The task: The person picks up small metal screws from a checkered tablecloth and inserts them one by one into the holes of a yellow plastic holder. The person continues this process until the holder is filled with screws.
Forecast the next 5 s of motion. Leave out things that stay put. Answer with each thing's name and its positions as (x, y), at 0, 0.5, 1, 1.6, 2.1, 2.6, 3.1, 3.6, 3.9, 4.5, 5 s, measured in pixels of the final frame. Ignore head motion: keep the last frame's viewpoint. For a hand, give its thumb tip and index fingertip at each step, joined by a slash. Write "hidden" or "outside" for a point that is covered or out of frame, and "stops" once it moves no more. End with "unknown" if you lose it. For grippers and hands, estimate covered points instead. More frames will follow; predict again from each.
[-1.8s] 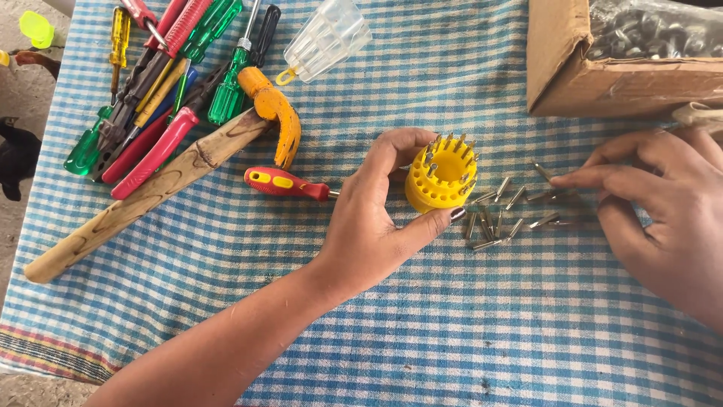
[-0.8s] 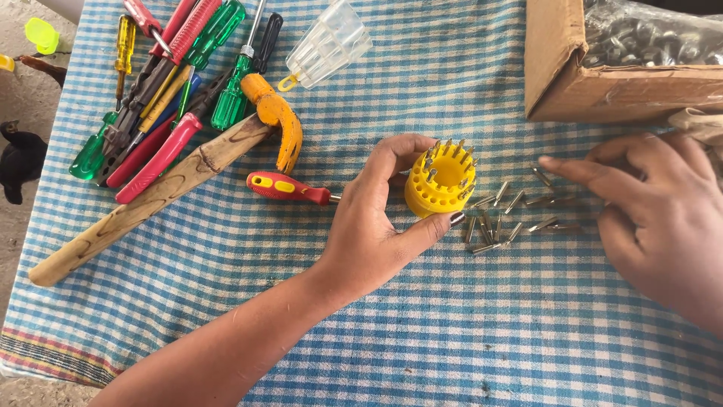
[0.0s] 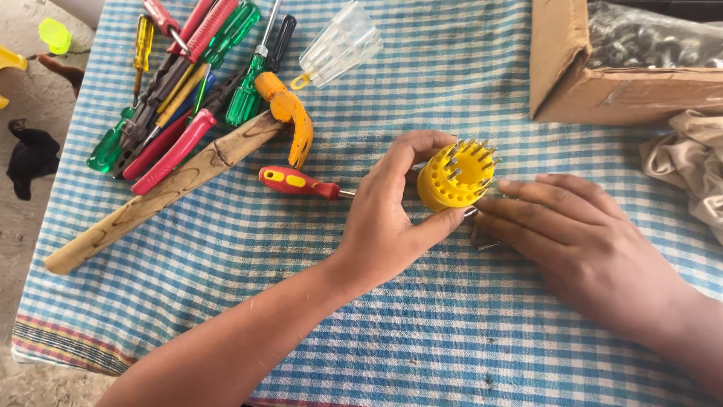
yellow plastic bit holder: (455, 179) (464, 205) (469, 220) (476, 235) (484, 243) (479, 249) (469, 211) (434, 166) (423, 171) stops
bunch of small metal bits: (483, 234) (533, 288) (533, 288) (533, 288) (533, 288) (533, 288) (533, 288) (487, 267) (488, 275) (512, 276) (512, 276)
small metal bit: hidden (522, 247) (546, 240) (529, 259) (524, 275) (521, 283) hidden hidden hidden hidden hidden
left hand: (463, 210)/(448, 145) (471, 238)/(467, 177) (481, 256)/(477, 191) (482, 269)/(487, 208) (480, 271)/(493, 217) (482, 277)/(488, 222) (479, 248)/(465, 180) (440, 201)/(429, 120) (439, 228)/(429, 177) (466, 261)/(485, 237) (470, 261)/(478, 248)
right hand: (523, 255)/(485, 217) (559, 251)/(537, 241) (565, 247)/(576, 243) (545, 276)/(576, 280) (545, 286)/(565, 286) (552, 295)/(567, 302) (591, 270)/(582, 276) (542, 227)/(518, 178) (554, 240)/(515, 221) (578, 214)/(549, 214) (579, 220)/(545, 216)

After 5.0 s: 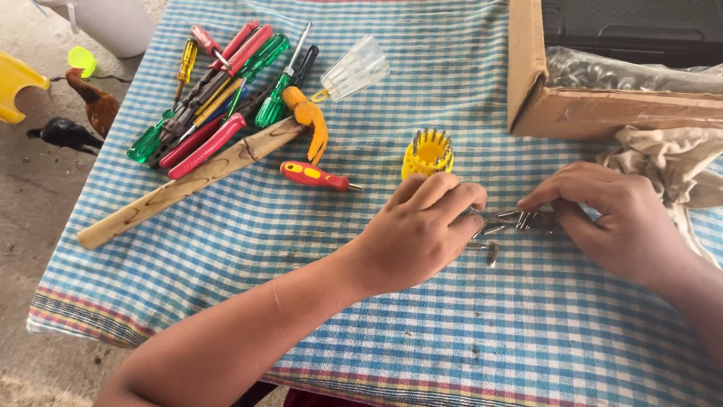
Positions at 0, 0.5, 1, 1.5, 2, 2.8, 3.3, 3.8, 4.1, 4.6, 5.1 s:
small metal bit: hidden hidden hidden (471, 243) (468, 243) (482, 235) (477, 211) (466, 197) (475, 204) (424, 155) hidden
left hand: (468, 236)/(475, 225) (474, 238)/(470, 224) (476, 255)/(485, 238) (472, 253)/(478, 242) (471, 253)/(467, 240) (480, 248)/(474, 236) (458, 218)/(478, 206) (460, 207)/(458, 193) (467, 217)/(467, 207) (423, 149)/(424, 141) (424, 149)/(431, 138)
right hand: (558, 207)/(530, 203) (566, 203)/(540, 196) (562, 203)/(536, 198) (560, 204)/(534, 201) (563, 203)/(536, 199) (508, 244)/(509, 230) (535, 208)/(536, 206) (534, 213)/(530, 194) (517, 236)/(516, 216) (526, 225)/(525, 206) (523, 228)/(522, 211)

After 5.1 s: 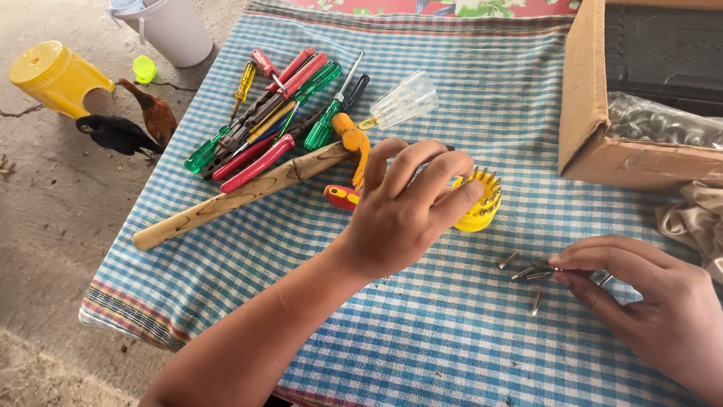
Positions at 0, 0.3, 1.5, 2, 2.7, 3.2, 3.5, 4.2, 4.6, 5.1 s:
small metal bit: hidden hidden (535, 295) (462, 179) (465, 180) hidden hidden hidden hidden hidden
left hand: (467, 195)/(476, 186) (473, 197)/(480, 189) (521, 318)/(532, 297) (455, 190)/(475, 181) (464, 192)/(483, 191) (471, 198)/(490, 197) (464, 191)/(487, 191) (464, 207)/(477, 196) (460, 232)/(473, 137) (480, 224)/(483, 163)
right hand: (564, 283)/(564, 265) (562, 283)/(560, 262) (557, 306)/(570, 279) (575, 271)/(591, 234) (565, 281)/(581, 243) (561, 279)/(581, 244) (562, 284)/(576, 249) (563, 284)/(573, 244) (583, 262)/(577, 242) (567, 276)/(543, 248)

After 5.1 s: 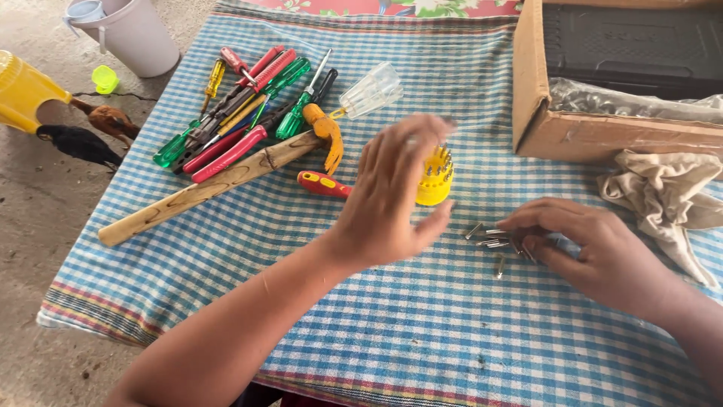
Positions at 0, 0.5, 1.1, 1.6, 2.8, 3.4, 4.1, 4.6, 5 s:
yellow plastic bit holder: (434, 179) (434, 179) (432, 177) (446, 200) (461, 218) stops
bunch of small metal bits: (500, 243) (511, 251) (491, 244) (523, 236) stops
left hand: (446, 198)/(442, 134) (481, 278)/(500, 245) (426, 199)/(419, 110) (459, 235)/(447, 148) (453, 254)/(479, 170) (454, 255)/(480, 174) stops
right hand: (529, 246)/(507, 223) (531, 246)/(517, 226) (501, 289)/(474, 255) (553, 226)/(541, 216) (553, 225)/(540, 214) (553, 227)/(546, 196) (553, 231)/(542, 203) (556, 227)/(552, 202) (541, 247)/(528, 227)

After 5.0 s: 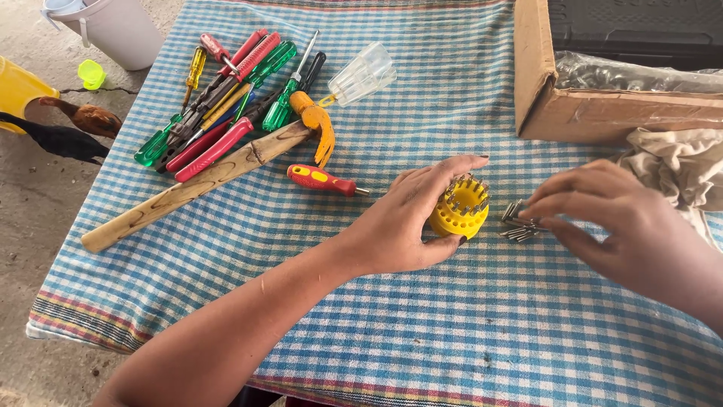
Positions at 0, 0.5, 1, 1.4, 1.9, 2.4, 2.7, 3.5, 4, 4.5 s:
bunch of small metal bits: (521, 224) (523, 224) (530, 226) (529, 221) (529, 221) (529, 221) (531, 221) (538, 229) stops
left hand: (458, 248)/(482, 161) (458, 247)/(482, 161) (459, 248)/(482, 162) (458, 249)/(481, 162) (459, 249)/(480, 162) (464, 250)/(480, 159) (464, 243)/(471, 177) (462, 253)/(488, 196) (449, 259)/(484, 191) (448, 259)/(484, 188)
right hand: (544, 233)/(530, 212) (563, 228)/(527, 218) (570, 226)/(548, 225) (547, 306)/(532, 277) (552, 228)/(549, 219) (556, 227)/(556, 212) (549, 238)/(553, 224) (562, 213)/(536, 200) (557, 223)/(556, 208) (535, 239)/(528, 210)

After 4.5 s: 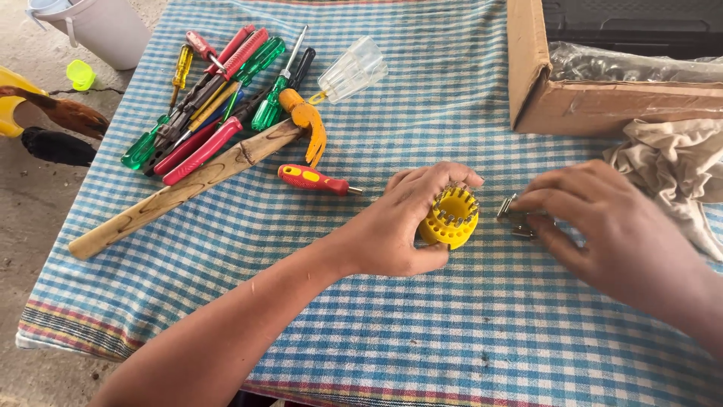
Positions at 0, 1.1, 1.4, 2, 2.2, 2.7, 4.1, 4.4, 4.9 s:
yellow plastic bit holder: (450, 218) (466, 224) stops
small metal bit: hidden hidden hidden hidden (442, 191) (459, 202) (468, 211) (464, 214) (454, 217)
small metal bit: hidden hidden hidden hidden (519, 216) (487, 228) (486, 228) hidden hidden
left hand: (441, 257)/(475, 185) (459, 251)/(474, 168) (479, 255)/(473, 225) (478, 222)/(469, 217) (431, 184)/(443, 183) (447, 185)/(459, 194) (452, 194)/(464, 204) (453, 201)/(461, 211) (450, 205)/(457, 209)
right hand: (530, 234)/(522, 204) (559, 200)/(529, 197) (560, 201)/(530, 199) (545, 209)/(516, 202) (545, 215)/(537, 199) (499, 233)/(504, 215) (495, 240)/(504, 223) (565, 181)/(561, 179) (539, 224)/(526, 206)

